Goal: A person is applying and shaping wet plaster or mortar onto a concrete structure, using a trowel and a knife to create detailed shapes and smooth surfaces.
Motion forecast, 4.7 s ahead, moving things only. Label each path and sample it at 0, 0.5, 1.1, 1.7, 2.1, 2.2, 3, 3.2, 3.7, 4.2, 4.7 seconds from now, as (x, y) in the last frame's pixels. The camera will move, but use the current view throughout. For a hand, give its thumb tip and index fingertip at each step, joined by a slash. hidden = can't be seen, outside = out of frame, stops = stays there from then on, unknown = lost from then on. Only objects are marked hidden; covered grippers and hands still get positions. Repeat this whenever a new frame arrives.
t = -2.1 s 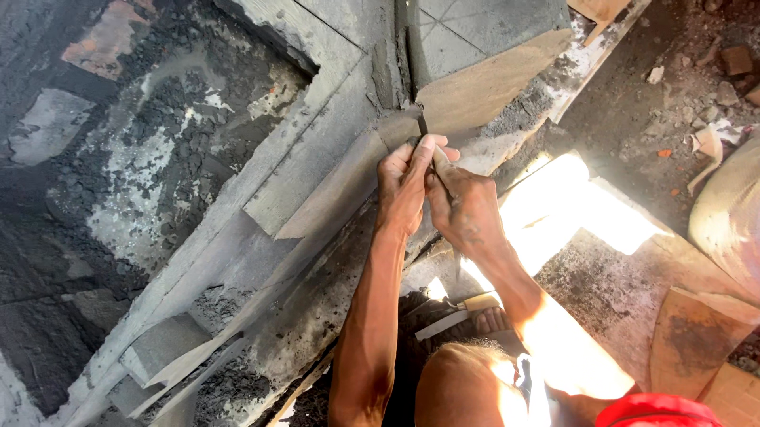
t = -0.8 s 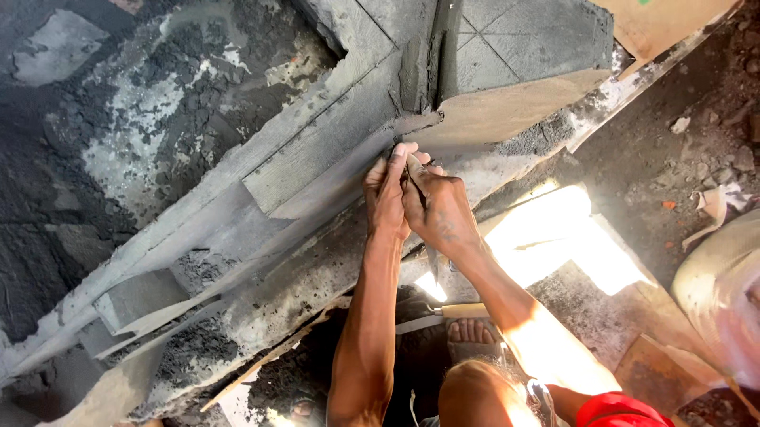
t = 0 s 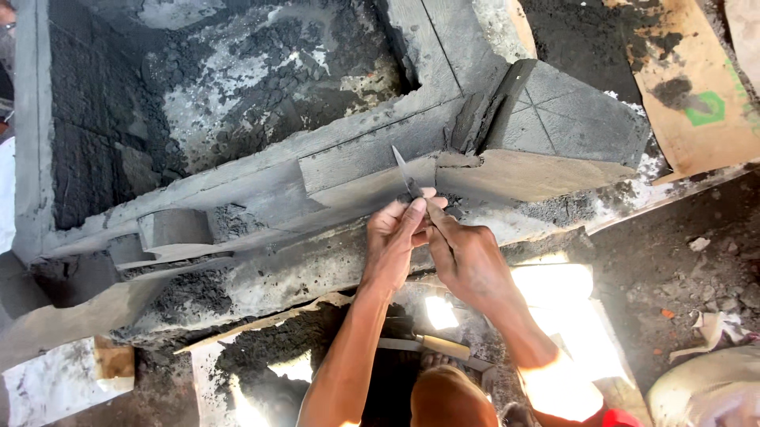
double-ended carving knife: (437, 219) (423, 214) (450, 199) (453, 208) (508, 265) (503, 254) (471, 93) (461, 156) (495, 86) (526, 83) (509, 89)
left hand: (423, 203)/(432, 193) (411, 196)/(423, 190) (437, 175)/(443, 172) (456, 180)/(453, 194) (488, 328)/(487, 321) (475, 308)/(470, 320) (295, 393)/(300, 362) (290, 398)/(300, 364) (289, 385)/(297, 353) (289, 376)/(298, 344) (282, 374)/(291, 342)
right hand: (433, 236)/(423, 207) (429, 227)/(412, 195) (444, 203)/(434, 179) (455, 211)/(443, 189) (478, 277)/(489, 268) (470, 260)/(488, 260) (452, 95)/(469, 134) (443, 145)/(473, 192) (470, 77)/(501, 131) (496, 81)/(518, 138) (476, 84)/(498, 133)

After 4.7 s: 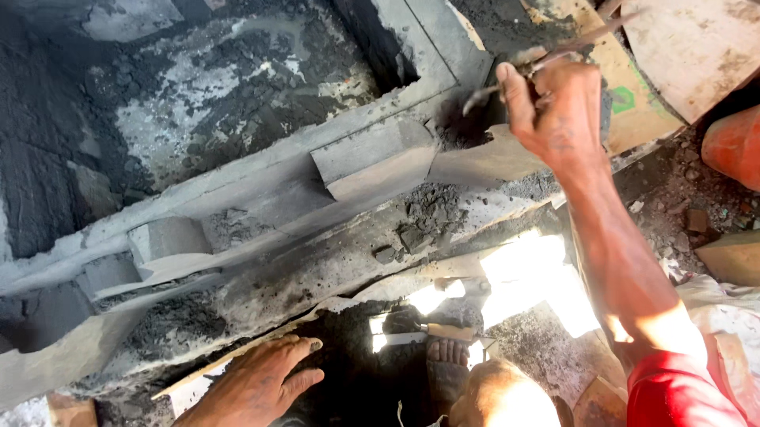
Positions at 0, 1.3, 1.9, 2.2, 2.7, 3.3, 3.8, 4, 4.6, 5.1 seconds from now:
double-ended carving knife: (531, 68) (533, 61) (520, 76) (487, 85) (487, 92) (492, 118) (541, 238) (509, 260) (475, 304) (481, 208)
left hand: (323, 376)/(319, 347) (320, 373)/(315, 343) (319, 376)/(314, 346) (317, 374)/(312, 343) (317, 374)/(313, 344) (395, 308)/(394, 287) (453, 272)/(441, 245) (428, 259)/(415, 242) (468, 271)/(463, 271) (472, 192)/(474, 200)
right hand: (502, 66)/(521, 108) (499, 61)/(526, 107) (485, 73)/(500, 108) (468, 88)/(501, 126) (462, 91)/(486, 119) (480, 115)/(493, 142) (526, 232)/(539, 252) (488, 257)/(496, 256) (483, 303)/(483, 308) (481, 220)/(471, 194)

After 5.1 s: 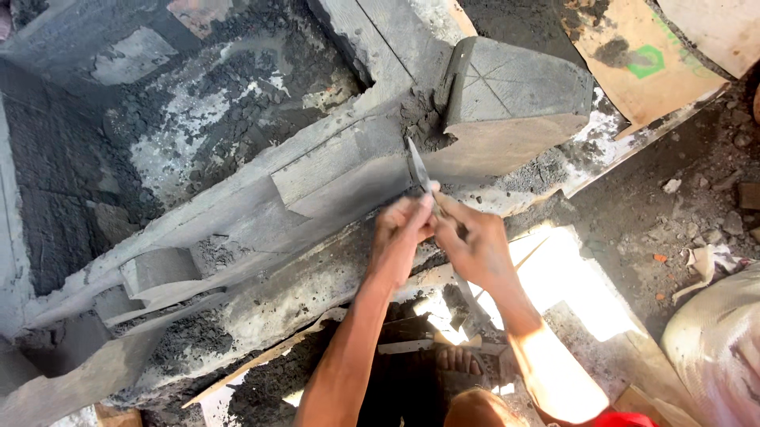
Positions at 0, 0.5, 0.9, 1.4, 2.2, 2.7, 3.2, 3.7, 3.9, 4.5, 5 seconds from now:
double-ended carving knife: (442, 213) (423, 203) (411, 207) (398, 219) (403, 272) (354, 235) (368, 223) (386, 217) (399, 238) (421, 138) (376, 105)
left hand: (430, 197)/(440, 204) (410, 169)/(419, 180) (396, 178)/(406, 177) (380, 196)/(390, 188) (355, 235)/(374, 233) (338, 212)/(347, 202) (351, 200)/(356, 194) (372, 189)/(377, 190) (383, 205)/(389, 216) (379, 228)/(399, 223) (351, 197)/(391, 189)
right hand: (438, 228)/(427, 200) (417, 198)/(406, 172) (402, 208)/(395, 183) (380, 217)/(383, 218) (399, 283)/(382, 252) (343, 246)/(327, 217) (356, 219)/(344, 200) (377, 209)/(367, 195) (391, 238)/(376, 228) (392, 144)/(399, 168) (356, 118)/(376, 144)

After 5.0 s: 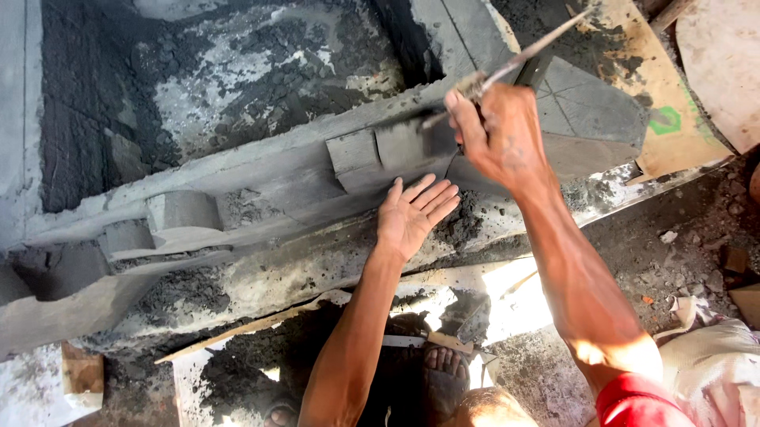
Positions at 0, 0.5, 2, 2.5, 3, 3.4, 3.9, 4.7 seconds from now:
double-ended carving knife: (477, 90) (520, 234) (371, 243) (379, 251) (387, 231) (371, 230) (388, 248) (368, 232)
left hand: (398, 179)/(432, 181) (468, 324)/(470, 311) (320, 183)/(326, 158) (323, 222)/(318, 188) (382, 203)/(388, 219) (364, 197)/(371, 199) (363, 215)/(374, 216) (356, 200)/(363, 194)
right hand: (457, 97)/(460, 129) (507, 239)/(520, 263) (363, 238)/(358, 210) (377, 255)/(366, 227) (381, 229)/(374, 197) (363, 231)/(357, 202) (370, 252)/(360, 229) (355, 234)/(353, 214)

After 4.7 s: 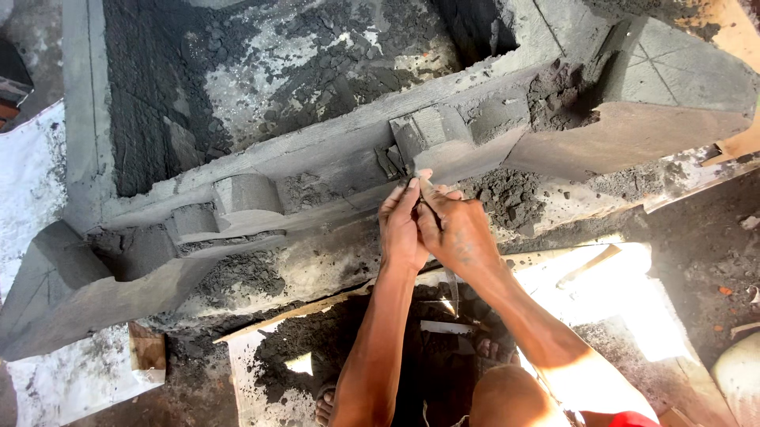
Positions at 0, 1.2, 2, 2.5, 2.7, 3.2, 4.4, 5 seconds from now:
double-ended carving knife: (433, 213) (441, 202) (440, 204) (437, 210) (429, 213) (430, 205) (423, 213) (488, 244)
left hand: (422, 181)/(428, 175) (432, 168)/(440, 171) (430, 167)/(439, 166) (426, 176)/(436, 172) (417, 183)/(424, 177) (428, 170)/(436, 165) (412, 183)/(419, 182) (391, 180)/(414, 179)
right hand: (421, 216)/(417, 195) (436, 203)/(429, 173) (434, 198)/(429, 171) (430, 210)/(425, 183) (424, 218)/(425, 201) (424, 207)/(421, 177) (417, 219)/(423, 211) (461, 242)/(439, 219)

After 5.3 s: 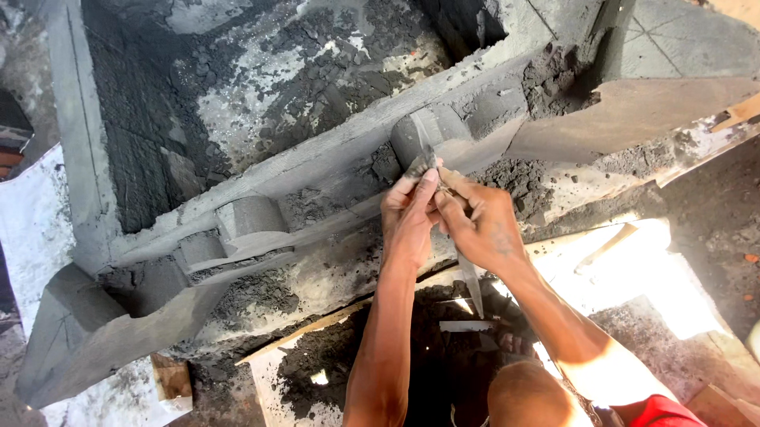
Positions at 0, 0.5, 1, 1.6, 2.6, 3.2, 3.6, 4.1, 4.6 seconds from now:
double-ended carving knife: (449, 199) (442, 207) (429, 213) (431, 213) (427, 218) (426, 220) (424, 235) (432, 217) (440, 257)
left hand: (434, 175)/(439, 169) (425, 180)/(428, 176) (418, 185)/(423, 189) (419, 183)/(425, 186) (418, 188)/(424, 193) (421, 192)/(425, 192) (409, 205)/(420, 201) (417, 197)/(423, 194) (379, 211)/(396, 200)
right hand: (442, 203)/(436, 174) (433, 215)/(428, 186) (429, 221)/(424, 200) (429, 214)/(425, 194) (425, 223)/(427, 209) (429, 225)/(427, 207) (424, 242)/(425, 235) (427, 228)/(429, 216) (423, 258)/(419, 252)

